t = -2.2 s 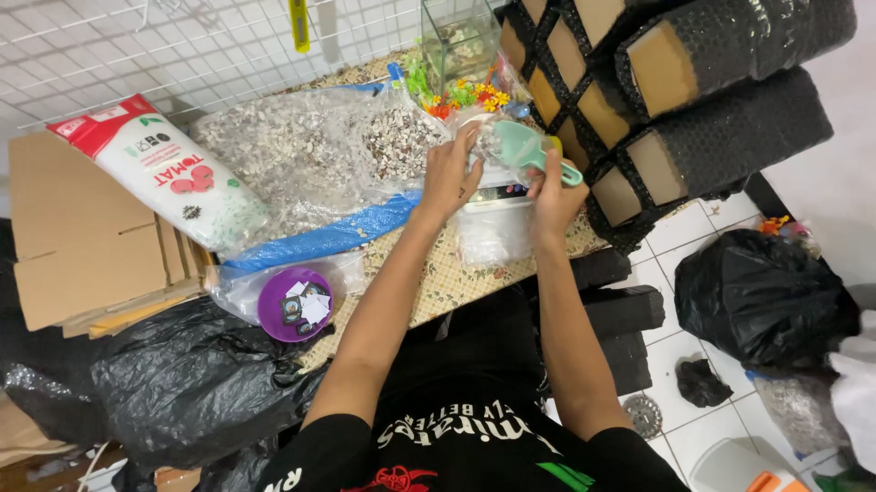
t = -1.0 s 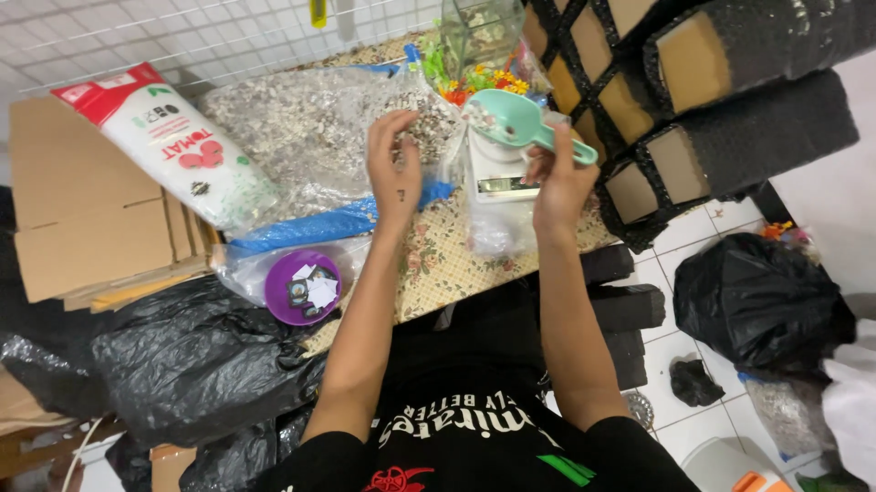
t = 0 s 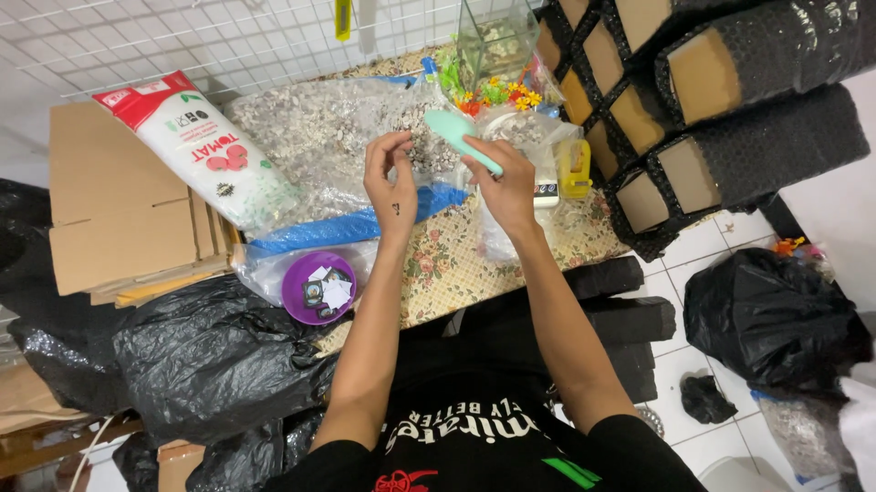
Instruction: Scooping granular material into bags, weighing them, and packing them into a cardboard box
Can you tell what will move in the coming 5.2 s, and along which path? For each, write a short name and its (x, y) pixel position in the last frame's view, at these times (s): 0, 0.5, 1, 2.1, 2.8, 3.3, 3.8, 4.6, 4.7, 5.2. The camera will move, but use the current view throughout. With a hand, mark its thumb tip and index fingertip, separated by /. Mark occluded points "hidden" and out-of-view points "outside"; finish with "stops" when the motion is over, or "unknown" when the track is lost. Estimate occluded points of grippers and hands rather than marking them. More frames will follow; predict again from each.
mint green plastic scoop: (457, 135) (543, 135) (607, 164) (556, 146) (595, 140) (573, 143) (474, 147) (632, 159) (621, 168) (566, 139)
small clear plastic bag of gravel: (527, 134) (527, 134) (544, 141) (542, 136) (548, 127) (542, 134) (542, 134) (542, 134) (542, 134) (552, 129)
left hand: (399, 150)/(410, 134) (409, 155)/(420, 142) (542, 143)/(530, 125) (506, 162)/(509, 130) (523, 179)/(540, 142) (454, 158)/(471, 119) (404, 155)/(415, 130) (503, 165)/(509, 151) (535, 158)/(526, 140) (546, 141)/(552, 135)
right hand: (465, 155)/(466, 136) (579, 148)/(572, 138) (658, 168)/(634, 165) (574, 142)/(563, 152) (632, 149)/(611, 156) (614, 152)/(594, 153) (486, 160)/(488, 145) (676, 179)/(663, 170) (661, 181)/(647, 176) (568, 153)/(571, 139)

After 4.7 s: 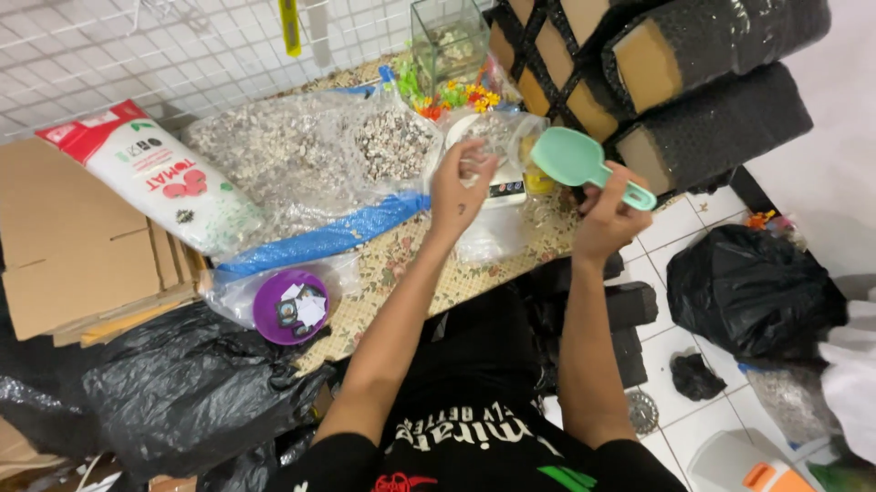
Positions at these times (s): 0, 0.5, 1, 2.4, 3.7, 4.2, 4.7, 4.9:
mint green plastic scoop: (579, 161) (523, 137) (519, 134) (559, 135) (466, 131) (559, 160) (514, 144) (519, 140)
left hand: (497, 158)/(486, 141) (506, 141)/(511, 134) (471, 166)/(473, 128) (464, 161)/(480, 135) (364, 159)/(376, 148) (498, 156)/(476, 129) (494, 143)/(494, 134) (483, 145)/(491, 132)
right hand: (618, 171)/(605, 167) (527, 151)/(528, 137) (517, 149)/(519, 136) (605, 146)/(584, 141) (476, 155)/(477, 139) (595, 163)/(582, 162) (518, 159)/(518, 146) (521, 156)/(521, 143)

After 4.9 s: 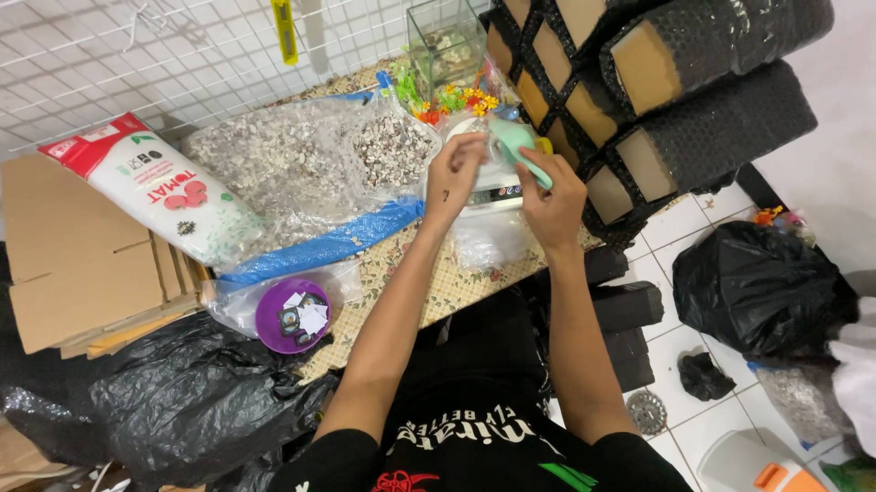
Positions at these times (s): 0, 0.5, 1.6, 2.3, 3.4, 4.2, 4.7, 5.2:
mint green plastic scoop: (515, 146) (505, 143) (502, 148) (501, 151) (547, 143) (566, 147) (568, 150) (428, 151)
left hand: (480, 151)/(488, 137) (467, 171)/(465, 134) (462, 180)/(470, 150) (465, 189)/(471, 169) (469, 191)/(491, 174) (420, 177)/(437, 153) (419, 177)/(435, 155) (352, 177)/(357, 160)
right hand: (517, 162)/(517, 149) (522, 154)/(519, 142) (515, 155)/(514, 143) (515, 161)/(515, 150) (593, 151)/(571, 147) (617, 158)/(595, 151) (618, 161)/(594, 153) (441, 166)/(440, 147)

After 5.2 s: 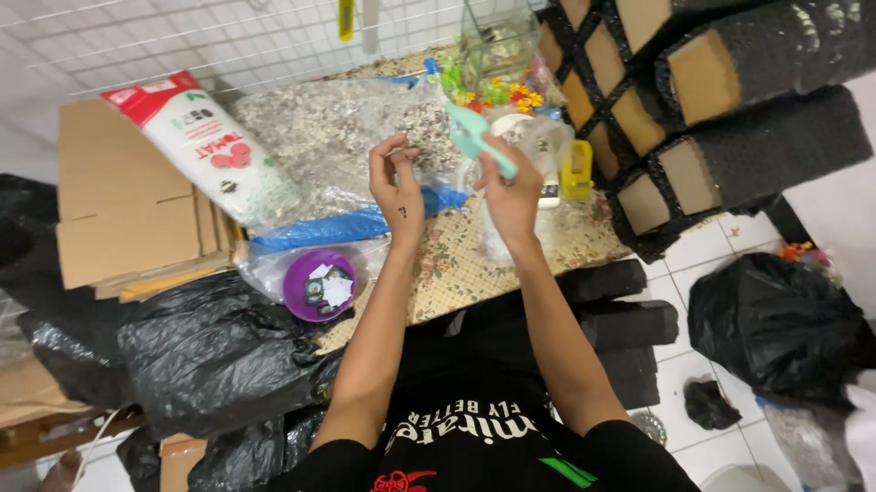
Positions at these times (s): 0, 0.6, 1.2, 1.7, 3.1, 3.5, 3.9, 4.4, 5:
mint green plastic scoop: (475, 137) (599, 147) (554, 155) (554, 162) (567, 149) (623, 149) (629, 157) (576, 148) (518, 134)
small clear plastic bag of gravel: (534, 138) (534, 138) (536, 143) (539, 149) (528, 137) (549, 109) (545, 117) (540, 139) (540, 139)
left hand: (397, 154)/(405, 138) (480, 168)/(486, 154) (538, 149)/(539, 142) (515, 163)/(524, 128) (531, 169)/(529, 117) (530, 120)/(533, 111) (530, 133)/(525, 102) (423, 142)/(421, 112) (417, 155)/(421, 131)
right hand: (486, 153)/(488, 134) (640, 173)/(628, 156) (557, 170)/(560, 156) (565, 172)/(565, 165) (604, 165)/(591, 159) (665, 172)/(650, 163) (674, 181)/(650, 172) (621, 167)/(607, 157) (529, 163)/(529, 142)

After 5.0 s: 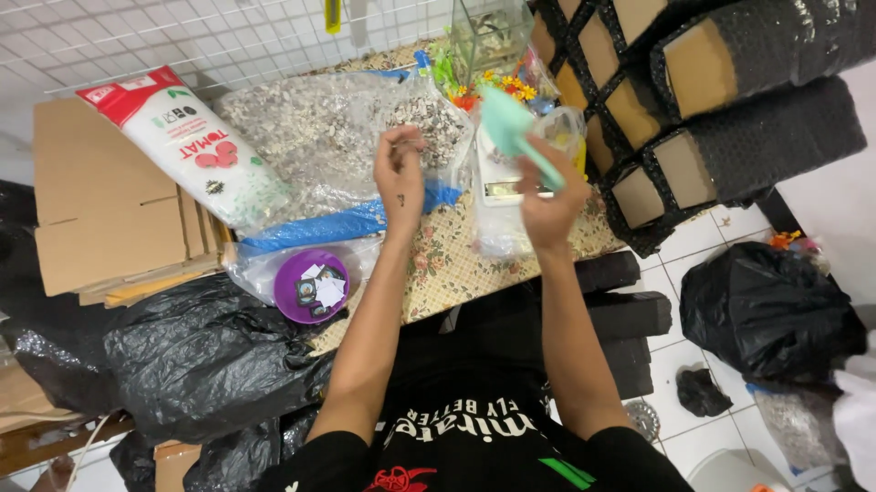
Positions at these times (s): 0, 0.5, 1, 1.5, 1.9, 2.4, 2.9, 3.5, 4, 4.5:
mint green plastic scoop: (512, 130) (627, 162) (577, 158) (564, 144) (563, 146) (560, 150) (588, 153) (596, 149) (623, 150) (581, 150)
small clear plastic bag of gravel: (547, 134) (553, 140) (564, 141) (537, 144) (533, 140) (525, 137) (534, 135) (540, 136) (534, 139) (510, 143)
left hand: (409, 152)/(413, 127) (539, 155)/(543, 126) (560, 133)/(562, 130) (510, 164)/(517, 145) (507, 167)/(514, 148) (511, 165)/(516, 147) (523, 166)/(526, 134) (534, 159)/(550, 120) (511, 148)/(526, 125) (420, 151)/(429, 131)
right hand: (524, 158)/(524, 138) (663, 185)/(654, 174) (596, 165)/(589, 157) (574, 151)/(573, 142) (586, 154)/(578, 144) (597, 157)/(584, 154) (628, 165)/(612, 158) (630, 167)/(618, 156) (667, 177)/(653, 163) (632, 165)/(614, 154)

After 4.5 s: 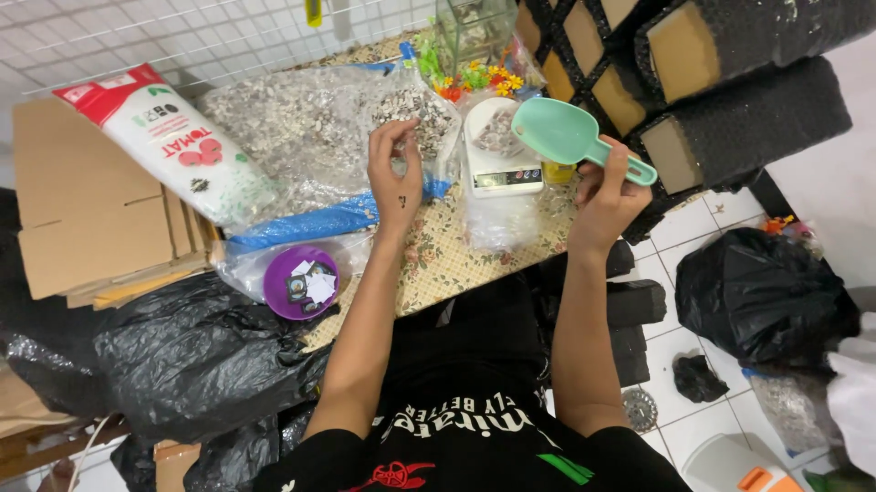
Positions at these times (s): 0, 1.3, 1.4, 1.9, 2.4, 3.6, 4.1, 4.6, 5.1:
mint green plastic scoop: (569, 135) (629, 154) (627, 154) (630, 156) (628, 158) (613, 155) (595, 101) (592, 101) (607, 134)
small clear plastic bag of gravel: (498, 130) (504, 106) stops
left hand: (409, 141)/(416, 120) (487, 106)/(488, 85) (473, 89)/(481, 89) (501, 46)/(495, 37) (504, 65)/(511, 48) (463, 130)/(468, 106) (499, 144)/(490, 111) (449, 127)/(446, 96) (470, 129)/(471, 102)
right hand: (621, 149)/(603, 139) (682, 174)/(655, 164) (682, 172)/(654, 164) (683, 175)/(653, 166) (683, 175)/(655, 166) (667, 173)/(648, 162) (638, 116)/(623, 104) (609, 129)/(614, 108) (646, 154)/(635, 140)

